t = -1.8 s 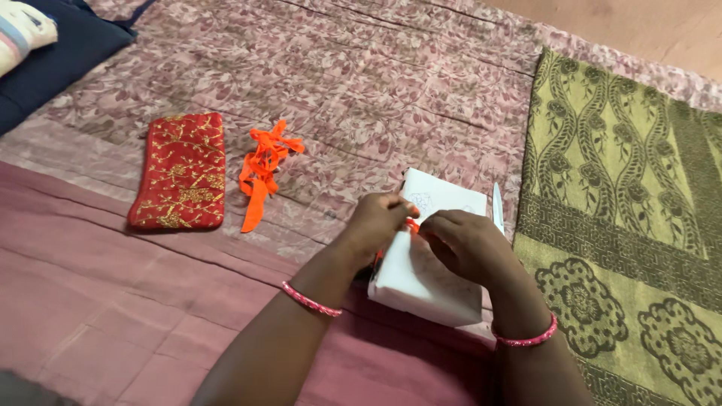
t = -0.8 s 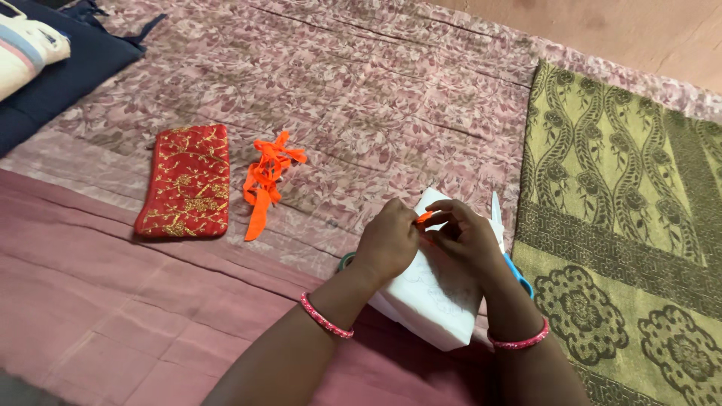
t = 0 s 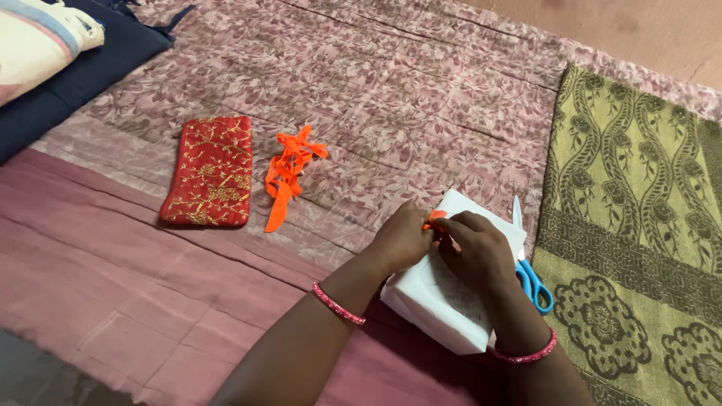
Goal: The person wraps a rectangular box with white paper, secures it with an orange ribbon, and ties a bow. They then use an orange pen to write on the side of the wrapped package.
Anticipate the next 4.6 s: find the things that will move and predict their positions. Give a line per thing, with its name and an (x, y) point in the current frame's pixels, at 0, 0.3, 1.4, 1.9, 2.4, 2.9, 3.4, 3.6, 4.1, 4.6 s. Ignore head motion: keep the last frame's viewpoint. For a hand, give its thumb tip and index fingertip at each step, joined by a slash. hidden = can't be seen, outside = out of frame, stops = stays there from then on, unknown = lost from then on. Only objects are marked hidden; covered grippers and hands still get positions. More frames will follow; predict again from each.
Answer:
white paper-wrapped box: (449, 276) (450, 278) (449, 277) (448, 276) (447, 276) (450, 274) (450, 271) (452, 269) (460, 258) (455, 216)
short orange ribbon: (434, 219) (435, 231) (439, 231) (442, 230) (439, 229) (429, 234) (445, 245) (450, 250) (454, 257) (447, 218)
left hand: (434, 238)/(434, 228) (435, 238)/(427, 235) (434, 230)/(430, 228) (433, 234)/(433, 228) (436, 234)/(430, 229) (427, 226)/(429, 228) (420, 221)/(406, 233) (425, 226)/(410, 245) (447, 228)/(443, 219) (422, 191)/(429, 212)
right hand: (441, 240)/(434, 222) (446, 243)/(446, 235) (448, 238)/(443, 234) (441, 244)/(442, 235) (439, 241)/(441, 237) (438, 241)/(440, 233) (470, 241)/(472, 222) (514, 214)/(511, 205) (582, 205)/(559, 195) (553, 198)/(549, 163)

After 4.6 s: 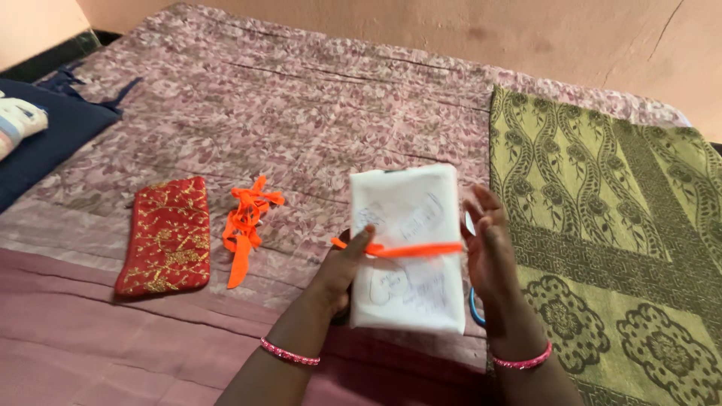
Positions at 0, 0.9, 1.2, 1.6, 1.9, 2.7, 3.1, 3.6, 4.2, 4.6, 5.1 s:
white paper-wrapped box: (406, 248) (420, 219) (422, 215) (410, 212) (422, 214) (423, 219) (417, 225) (420, 216) stops
short orange ribbon: (400, 250) (406, 183) (413, 180) (406, 190) (413, 192) (415, 196) (407, 205) stops
long orange ribbon: (247, 221) (247, 221) (247, 221) (247, 221) (253, 207) (273, 214) (295, 212) (357, 233) (343, 218) (327, 252) (333, 260)
small piece of green tape: hidden hidden hidden hidden hidden hidden hidden hidden (420, 245) (426, 244) (447, 228)
left hand: (372, 229)/(385, 246) (330, 212)/(362, 202) (384, 240)/(367, 202) (374, 251)/(362, 205) (285, 234)/(267, 217) (252, 200)/(255, 182) (271, 199)/(282, 177) (327, 215)/(355, 196) (290, 206)/(295, 186) (305, 227)/(295, 212) (384, 261)/(381, 257)
right hand: (486, 219)/(480, 186) (467, 220)/(431, 215) (462, 218)/(422, 212) (459, 226)/(431, 217) (462, 226)/(448, 221) (456, 227)/(458, 209) (456, 228)/(459, 218) (385, 263)/(395, 247) (416, 250)/(424, 245) (430, 250)/(430, 246) (451, 231)/(443, 227)

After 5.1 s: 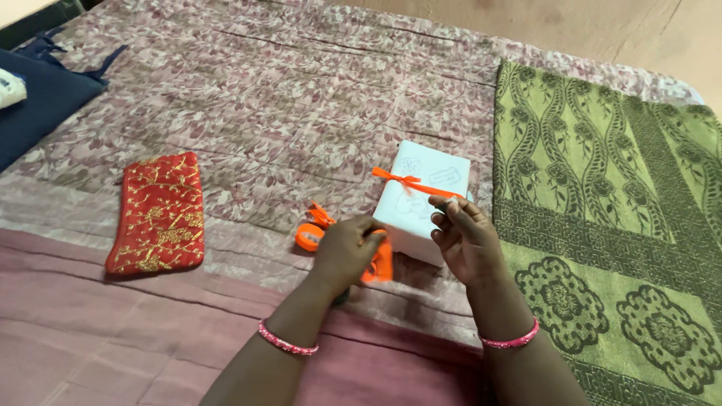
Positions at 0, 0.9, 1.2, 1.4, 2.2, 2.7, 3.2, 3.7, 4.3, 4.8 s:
long orange ribbon: (333, 233) (306, 238) stops
dark green tape roll: (340, 297) (340, 297) (340, 297) (340, 297) (340, 297) (335, 292) (332, 289) (331, 259) (406, 235) (405, 224)
small piece of green tape: (450, 204) (410, 222) (404, 221) (398, 228) hidden hidden hidden hidden hidden hidden
left hand: (385, 237)/(382, 233) (401, 230)/(399, 221) (392, 228)/(393, 222) (390, 228)/(389, 222) (393, 233)/(397, 233) (399, 235)/(405, 237) (336, 300)/(318, 273) (331, 271)/(323, 250) (391, 237)/(413, 225) (390, 227)/(410, 216)
right hand: (453, 207)/(446, 203) (417, 231)/(411, 212) (425, 222)/(411, 217) (411, 232)/(407, 227) (403, 242)/(401, 231) (403, 246)/(395, 233) (413, 235)/(423, 235) (419, 234)/(407, 223) (428, 219)/(421, 218) (427, 235)/(417, 223)

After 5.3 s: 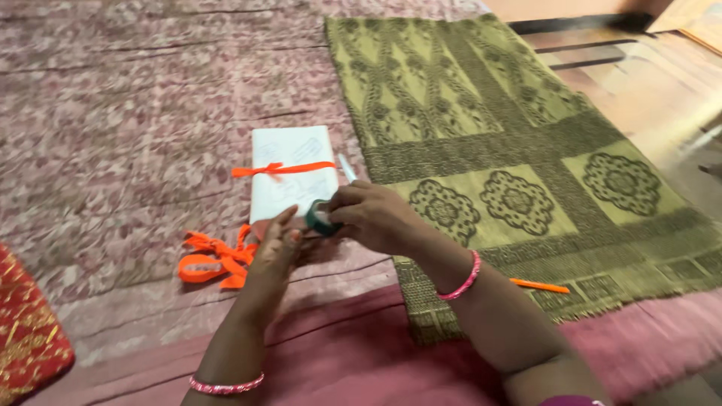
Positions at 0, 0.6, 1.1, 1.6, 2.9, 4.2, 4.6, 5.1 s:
long orange ribbon: (218, 261) (218, 261) (251, 264) (223, 245) (221, 234) (316, 212) (332, 232) (301, 237)
dark green tape roll: (323, 218) (501, 206) (516, 223) stops
left hand: (292, 231)/(297, 213) (209, 223)/(201, 207) (226, 260)/(223, 243) (238, 254)/(230, 241) (128, 230)/(143, 221) (38, 284)/(45, 266) (109, 305)/(40, 282) (215, 248)/(201, 224)
right hand: (338, 233)/(330, 221) (504, 219)/(498, 203) (469, 175)/(466, 167) (311, 229)/(307, 221) (330, 188)/(323, 193) (520, 140)/(515, 134) (488, 131)/(550, 131) (365, 184)/(377, 148)

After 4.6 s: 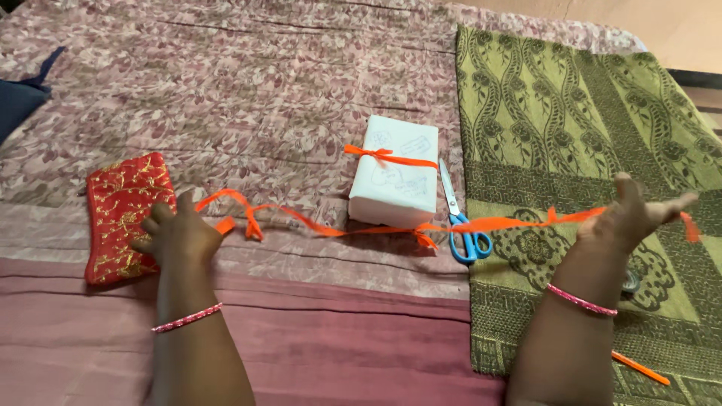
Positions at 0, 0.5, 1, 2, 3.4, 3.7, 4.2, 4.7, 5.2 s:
white paper-wrapped box: (395, 173) (395, 173) (394, 173) (430, 168) (375, 219) (394, 192) (444, 137) (391, 186) (366, 217)
short orange ribbon: (385, 156) (385, 156) (385, 156) (417, 151) (375, 221) (380, 195) (437, 124) (386, 183) (358, 221)
long orange ribbon: (415, 230) (386, 226) (386, 226) (369, 249) (270, 213) (316, 222) (321, 219) (305, 210) (261, 162)
left hand: (221, 231)/(184, 197) (309, 212)/(304, 188) (358, 238)/(346, 206) (337, 231)/(351, 218) (239, 209)/(238, 194) (289, 214)/(293, 203) (373, 229)/(377, 214) (196, 214)/(180, 210) (180, 91)/(173, 85)
right hand: (617, 177)/(702, 196) (459, 195)/(481, 164) (406, 214)/(430, 167) (482, 182)/(465, 165) (438, 211)/(411, 190) (452, 197)/(430, 174) (503, 175)/(482, 149) (455, 190)/(425, 171) (422, 208)/(406, 193)

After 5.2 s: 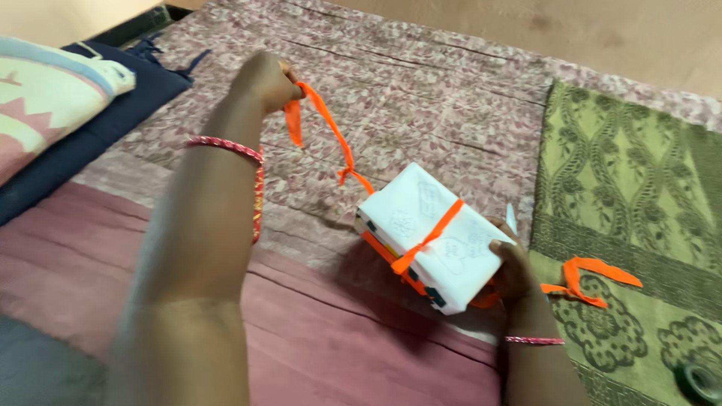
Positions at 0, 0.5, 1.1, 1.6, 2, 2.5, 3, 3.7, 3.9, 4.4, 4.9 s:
white paper-wrapped box: (434, 238) (426, 241) (431, 247) (418, 231) (418, 217) (420, 217) (421, 214) (419, 212) (423, 217) stops
short orange ribbon: (426, 240) (416, 242) (409, 238) (404, 236) (401, 209) (403, 204) (403, 204) (401, 202) (409, 206) stops
long orange ribbon: (349, 167) (358, 162) (385, 182) (414, 229) (419, 225) (417, 226) (418, 211) (421, 220) (424, 231) (472, 285) (431, 247)
left hand: (301, 94)/(296, 88) (335, 76)/(335, 73) (466, 188)/(464, 189) (469, 301)/(468, 296) (432, 303)/(431, 302) (401, 319)/(416, 300) (431, 243)/(411, 233) (421, 264)/(419, 268) (425, 269)/(421, 274) (432, 271)/(425, 271) (428, 269)/(429, 263)
right hand: (495, 242)/(479, 223) (482, 246)/(469, 228) (475, 242)/(468, 217) (469, 240)/(467, 215) (455, 242)/(476, 225) (452, 239)/(472, 223) (453, 236)/(473, 224) (451, 239)/(469, 225) (488, 241)/(485, 225) (541, 316)/(540, 311) (444, 328)/(441, 325)

